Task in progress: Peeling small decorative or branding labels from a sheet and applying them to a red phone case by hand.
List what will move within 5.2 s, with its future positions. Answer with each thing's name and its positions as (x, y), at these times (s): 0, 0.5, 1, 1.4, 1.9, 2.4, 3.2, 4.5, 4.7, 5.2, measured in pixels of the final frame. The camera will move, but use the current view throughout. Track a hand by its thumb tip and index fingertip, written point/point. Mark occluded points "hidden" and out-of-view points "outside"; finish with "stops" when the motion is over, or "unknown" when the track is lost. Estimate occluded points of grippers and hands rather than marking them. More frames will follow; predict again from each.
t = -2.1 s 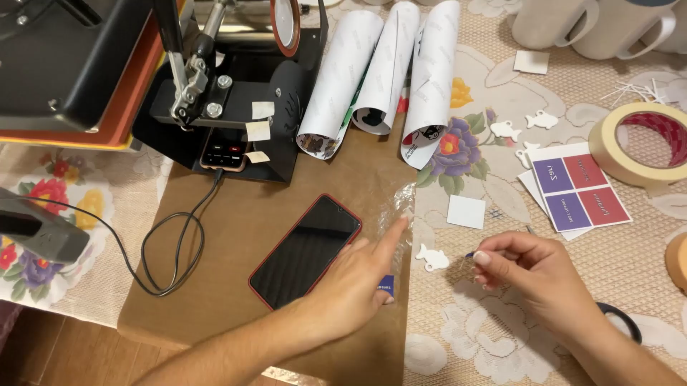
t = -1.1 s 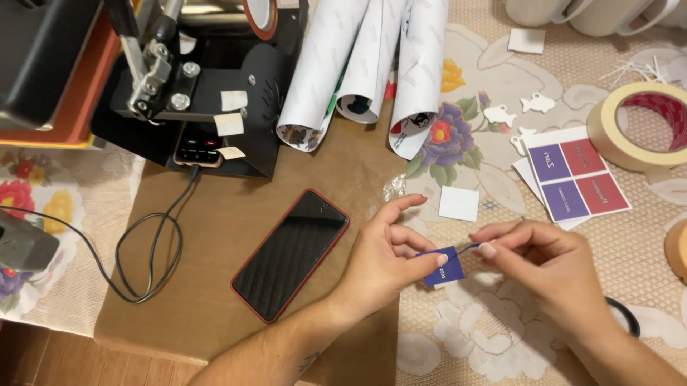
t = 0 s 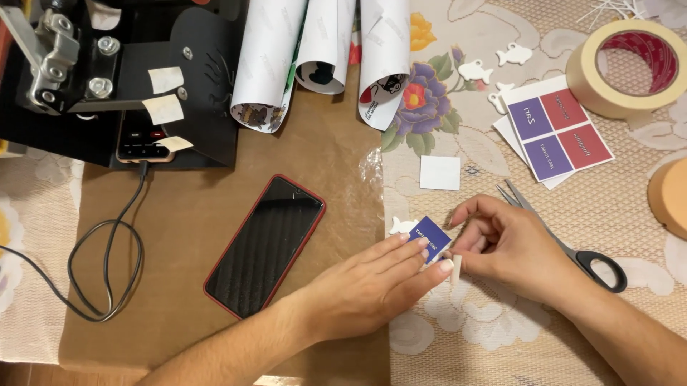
small piece of masking tape: (456, 268) (444, 290) hidden hidden hidden hidden hidden hidden hidden hidden
left hand: (409, 286)/(444, 269) (417, 334)/(435, 283) (417, 359)/(441, 287) (414, 367)/(442, 288) (415, 369)/(442, 292) (412, 374)/(442, 291) (412, 374)/(443, 289) (409, 366)/(443, 288) (410, 368)/(443, 290) (412, 373)/(446, 293)
right hand: (449, 259)/(451, 231) (447, 257)/(454, 228) (446, 259)/(451, 228) (445, 259)/(452, 228) (446, 259)/(452, 228) (444, 260)/(451, 229) (452, 250)/(457, 223) (459, 248)/(448, 227) (437, 243)/(436, 232) (432, 245)/(417, 215)

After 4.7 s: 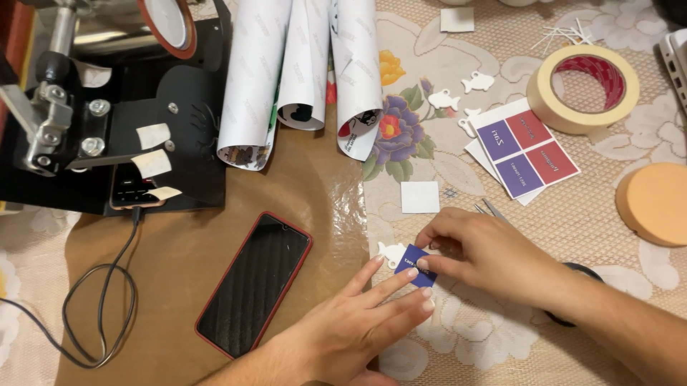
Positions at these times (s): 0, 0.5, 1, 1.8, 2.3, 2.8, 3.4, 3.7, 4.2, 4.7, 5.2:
purple square label with white text: (416, 266) (416, 268) (433, 272) (438, 287) (444, 293) (444, 292) (442, 291) (439, 293) (438, 294) (420, 279) (418, 272)
small piece of masking tape: hidden hidden (348, 211) (355, 222) (351, 235) (359, 257) (355, 266) (363, 271) (342, 228) (352, 210) (343, 215)
left hand: outside/(428, 310) outside/(430, 312) (390, 305)/(350, 220) (401, 309)/(354, 225) (400, 310)/(347, 236) (402, 298)/(354, 263) (399, 299)/(347, 260) (399, 297)/(357, 268) (401, 300)/(334, 230) (394, 288)/(352, 218) (392, 288)/(344, 222)
right hand: (422, 262)/(421, 251) (417, 264)/(402, 236) (446, 270)/(450, 271) (443, 302)/(441, 270) (432, 304)/(447, 318) (430, 302)/(444, 316) (427, 299)/(431, 310) (425, 302)/(432, 315) (425, 306)/(424, 310) (437, 275)/(425, 282) (421, 298)/(412, 297)

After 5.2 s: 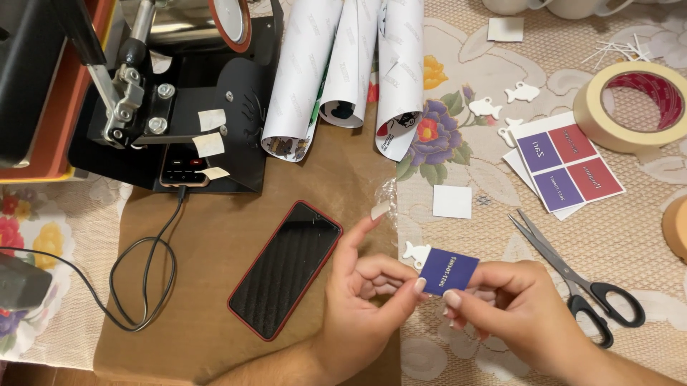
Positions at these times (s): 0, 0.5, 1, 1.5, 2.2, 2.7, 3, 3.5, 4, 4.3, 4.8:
purple square label with white text: (448, 273) (436, 265) (435, 268) (427, 277) (412, 284) (408, 281) (407, 281) (409, 275) stops
small piece of masking tape: (380, 210) (366, 205) (376, 204) (395, 207) (395, 209) (386, 206) stops
left hand: (423, 285)/(379, 217) (410, 278)/(365, 216) (410, 275)/(376, 214) (429, 299)/(396, 214) (425, 281)/(396, 218) (419, 276)/(388, 215) stops
right hand: (448, 300)/(438, 298) (456, 296)/(447, 288) (451, 295)/(454, 301) (458, 279)/(456, 286) (443, 286)/(447, 284) (445, 300)/(450, 298) (444, 298)/(450, 294) (443, 298)/(453, 284) (445, 291)/(470, 248) (444, 290)/(470, 246) (441, 290)/(468, 253)

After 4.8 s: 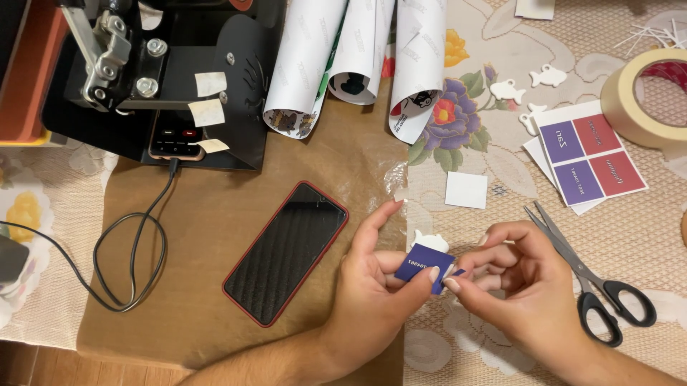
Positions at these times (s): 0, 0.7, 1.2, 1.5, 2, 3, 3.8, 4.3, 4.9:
purple square label with white text: (425, 268) (423, 265) (424, 260) (425, 254) (428, 257) stops
thin purple paper strip: (457, 272) (460, 275) (450, 289) (468, 259) (460, 277) (459, 264) stops
small piece of masking tape: (400, 194) (397, 193) (397, 192) (397, 190) (408, 197) (414, 201) stops
left hand: (435, 273)/(397, 205) (432, 269)/(395, 204) (429, 267)/(396, 204) (429, 262)/(398, 202) (432, 266)/(406, 207) (434, 264)/(415, 212) stops
right hand: (454, 285)/(486, 248) (456, 287)/(486, 252) (458, 287)/(458, 279) (472, 269)/(475, 241) (470, 279)/(471, 270) (465, 270)/(466, 264) (456, 277)/(470, 282) (456, 273)/(467, 281) (456, 271)/(469, 280)

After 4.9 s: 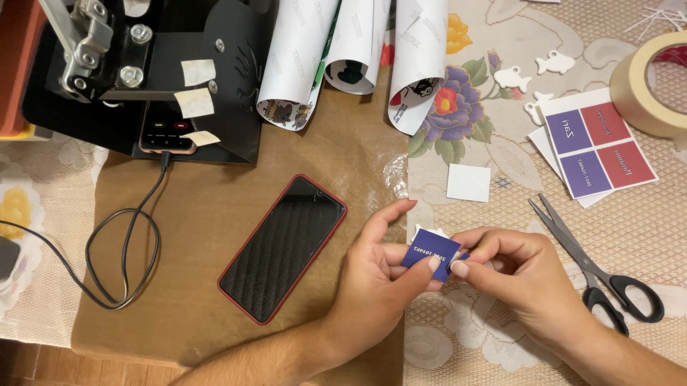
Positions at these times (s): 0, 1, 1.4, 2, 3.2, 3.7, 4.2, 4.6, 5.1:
purple square label with white text: (433, 254) (432, 255) (432, 255) (427, 250) (370, 267) (361, 273) (367, 273) stops
thin purple paper strip: (462, 258) (461, 258) (461, 257) (464, 260) (393, 270) (389, 278) stops
small piece of masking tape: (414, 194) (415, 195) (415, 195) (410, 192) (388, 316) (372, 326) stops
left hand: (436, 262)/(415, 205) (437, 262)/(415, 205) (438, 262)/(415, 205) (433, 258)/(411, 203) (386, 369)/(381, 315) outside/(366, 322) outside/(368, 327) outside/(369, 327) outside/(371, 325)
right hand: (457, 267)/(471, 275) (458, 268)/(473, 274) (456, 266)/(472, 275) (467, 262)/(477, 265) (393, 275)/(393, 255) (388, 289)/(390, 263) stops

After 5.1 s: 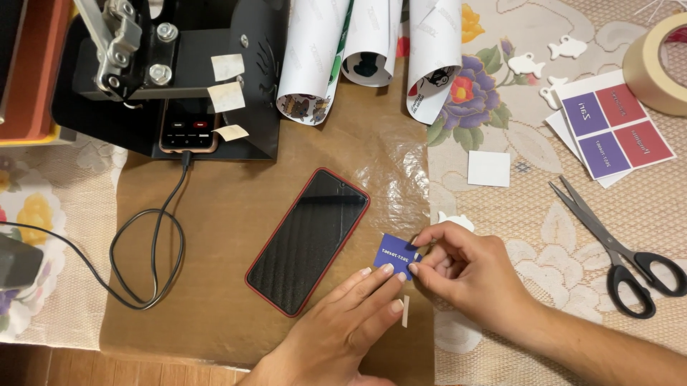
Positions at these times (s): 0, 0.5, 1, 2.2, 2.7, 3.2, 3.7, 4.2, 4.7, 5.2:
small piece of masking tape: (406, 311) (408, 314) (410, 317) (412, 317) (411, 315) (412, 313) (406, 318) (405, 288) stops
left hand: outside/(403, 307) (399, 385)/(402, 313) (394, 362)/(409, 312) (388, 349)/(409, 313) (390, 355)/(408, 311) (388, 349)/(408, 310) (375, 328)/(405, 313) outside/(400, 285) (402, 383)/(396, 283) (399, 384)/(399, 284)
right hand: (411, 270)/(415, 250) (412, 271)/(414, 253) (412, 266)/(412, 262) (415, 262)/(415, 261) (417, 260)/(413, 258) (427, 240)/(426, 224) (424, 276)/(415, 255) (419, 288)/(411, 257) (423, 304)/(413, 281) (418, 294)/(409, 272)

